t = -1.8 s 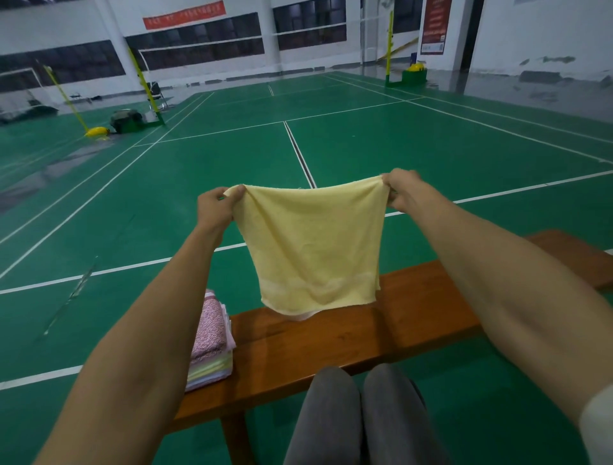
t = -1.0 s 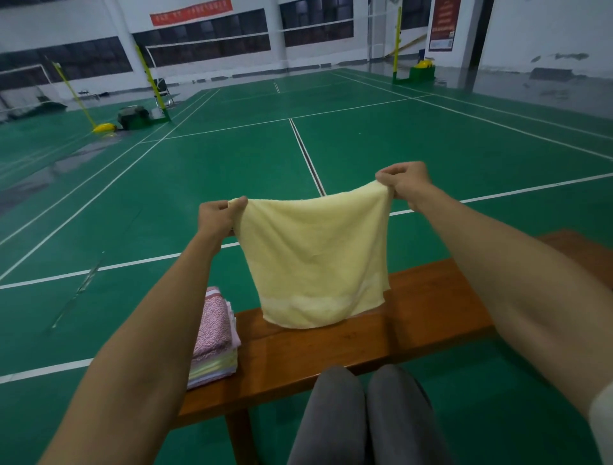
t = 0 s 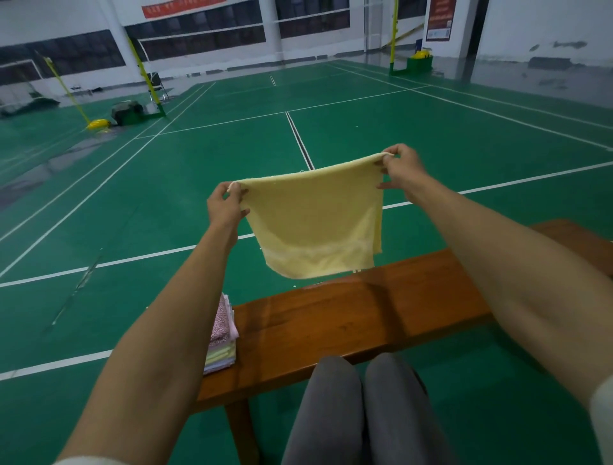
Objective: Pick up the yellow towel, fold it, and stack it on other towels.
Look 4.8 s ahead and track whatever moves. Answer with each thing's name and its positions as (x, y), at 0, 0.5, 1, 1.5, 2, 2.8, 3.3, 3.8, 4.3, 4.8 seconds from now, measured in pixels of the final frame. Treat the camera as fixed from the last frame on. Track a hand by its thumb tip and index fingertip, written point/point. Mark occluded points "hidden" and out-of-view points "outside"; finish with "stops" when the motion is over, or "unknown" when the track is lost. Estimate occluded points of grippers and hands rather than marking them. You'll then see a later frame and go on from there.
yellow towel: (314, 219) (329, 294) (332, 332) (328, 321) (326, 303) (326, 308) (327, 306) (341, 300) (354, 299) (353, 301)
left hand: (237, 185)/(242, 189) (259, 285)/(252, 287) (264, 358)/(256, 348) (262, 302)/(254, 307) (255, 285)/(253, 291) (267, 300)/(259, 305) (289, 306)/(265, 305) (302, 293)/(298, 286) (342, 280)/(336, 281) (360, 291)/(356, 286)
right hand: (386, 158)/(382, 156) (410, 259)/(403, 259) (433, 343)/(424, 340) (388, 286)/(391, 287) (382, 257)/(384, 265) (367, 285)/(384, 279) (366, 287)/(382, 270) (301, 291)/(309, 296) (325, 298)/(327, 286) (375, 311)/(373, 303)

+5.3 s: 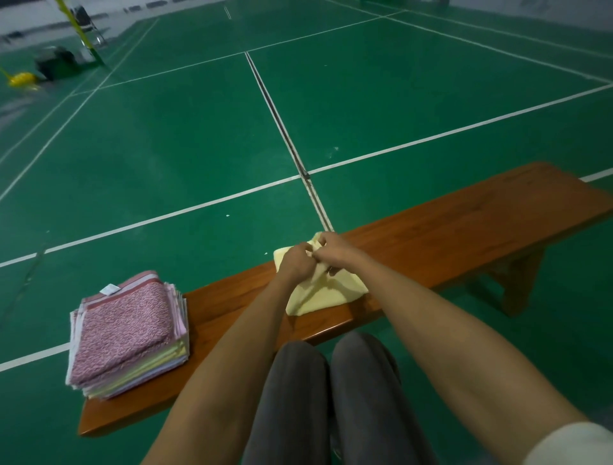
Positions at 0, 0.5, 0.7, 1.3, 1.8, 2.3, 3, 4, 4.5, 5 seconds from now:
yellow towel: (320, 278) (323, 273) (326, 275) (315, 274) (272, 264) (194, 273) (118, 296) (116, 318) stops
stack of folded towels: (128, 335) (128, 335) (128, 335) (128, 335) (128, 335) (128, 335) (128, 335) (128, 335) (128, 335) (128, 366)
left hand: (310, 258)/(312, 253) (345, 274)/(337, 254) (313, 265)/(286, 250) (306, 262)/(295, 271) (255, 254)/(241, 262) (170, 267)/(160, 274) (82, 296)/(79, 290) (80, 319)/(67, 330) (101, 312)/(107, 338) (96, 315)/(124, 336)
right hand: (316, 255)/(319, 251) (353, 273)/(354, 270) (333, 268)/(351, 253) (324, 269)/(330, 269) (280, 259)/(291, 262) (208, 262)/(214, 260) (131, 281)/(149, 269) (138, 307)/(153, 297) (110, 317)/(157, 305) (118, 314)/(137, 324)

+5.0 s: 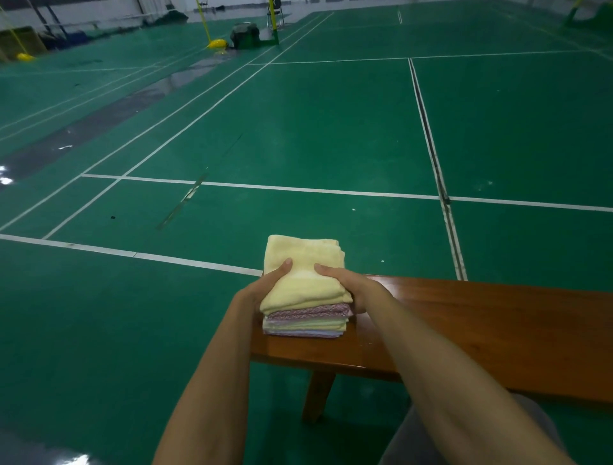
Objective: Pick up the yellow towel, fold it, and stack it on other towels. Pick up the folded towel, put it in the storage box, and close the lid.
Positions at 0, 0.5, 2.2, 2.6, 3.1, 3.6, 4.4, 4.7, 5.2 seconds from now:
yellow towel: (305, 273) (307, 281) (413, 219) (422, 167) (414, 87) outside outside outside hidden
stack of folded towels: (306, 318) (308, 325) (426, 321) (435, 232) (428, 123) outside outside hidden hidden
left hand: (296, 263)/(299, 289) (295, 269)/(296, 290) (393, 205)/(392, 214) (401, 151)/(403, 165) (399, 62)/(397, 87) outside outside unknown
right hand: (311, 269)/(313, 284) (315, 278)/(315, 290) (477, 216)/(416, 234) (466, 165)/(426, 174) (456, 112)/(431, 116) outside outside outside unknown

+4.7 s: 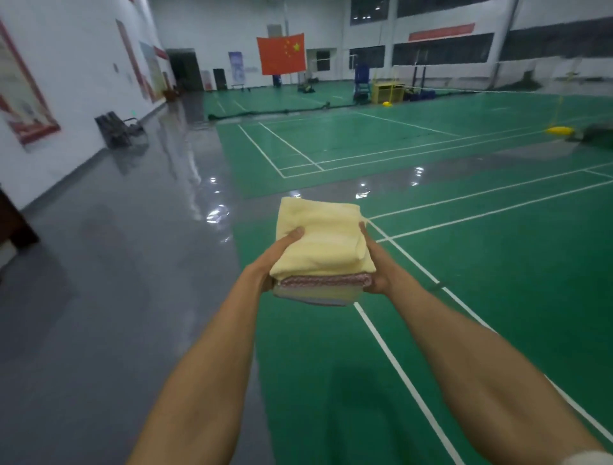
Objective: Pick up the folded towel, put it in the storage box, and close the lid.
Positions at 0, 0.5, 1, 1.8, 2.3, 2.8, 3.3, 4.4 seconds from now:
yellow towel: (322, 238) (201, 223) (121, 205) outside outside outside outside outside
stack of folded towels: (322, 287) (209, 262) (139, 236) outside outside outside outside outside
left hand: (304, 230)/(310, 242) (181, 214)/(190, 229) (96, 200)/(114, 216) outside outside outside outside outside
right hand: (356, 222)/(326, 243) (213, 220)/(209, 230) (138, 201)/(130, 210) outside outside outside outside outside

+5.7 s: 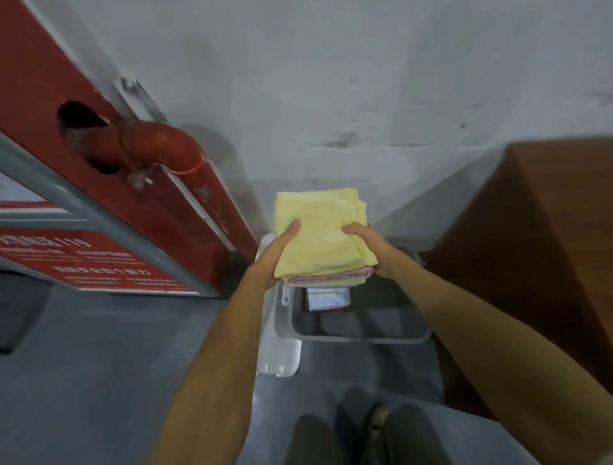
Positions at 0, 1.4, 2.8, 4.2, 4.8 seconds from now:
yellow towel: (322, 234) (326, 274) stops
stack of folded towels: (327, 277) (332, 301) stops
white storage box lid: (277, 316) (277, 316) (277, 316) (275, 280) (291, 260)
left hand: (303, 224)/(305, 233) (322, 272)/(314, 259) (318, 271)/(315, 257) (280, 274)/(278, 264) (316, 273)/(326, 267)
right hand: (338, 231)/(341, 226) (332, 275)/(339, 268) (321, 271)/(323, 257) (307, 243)/(311, 245) (371, 246)/(389, 236)

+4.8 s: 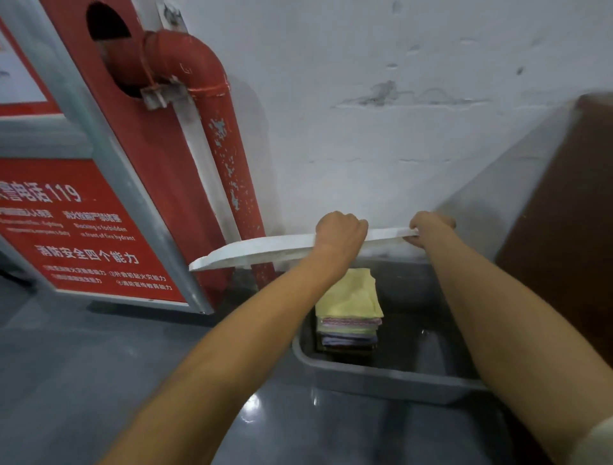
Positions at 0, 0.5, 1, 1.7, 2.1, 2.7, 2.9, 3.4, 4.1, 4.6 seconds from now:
white storage box lid: (306, 247) (351, 253) (379, 285) (385, 307) (386, 315) stops
left hand: (341, 234)/(355, 228) (356, 247)/(376, 236) (361, 299)/(382, 288) (382, 347)/(378, 332) (392, 373)/(381, 351) (393, 382)/(402, 359) (392, 378)/(404, 361) (404, 374)/(401, 351) (360, 329)/(352, 307) (362, 324)/(356, 305)
right hand: (412, 221)/(433, 219) (451, 240)/(461, 243) (475, 269)/(481, 267) (485, 338)/(491, 331) (482, 357)/(489, 337) (443, 317)/(450, 299) (442, 317)/(451, 306) stops

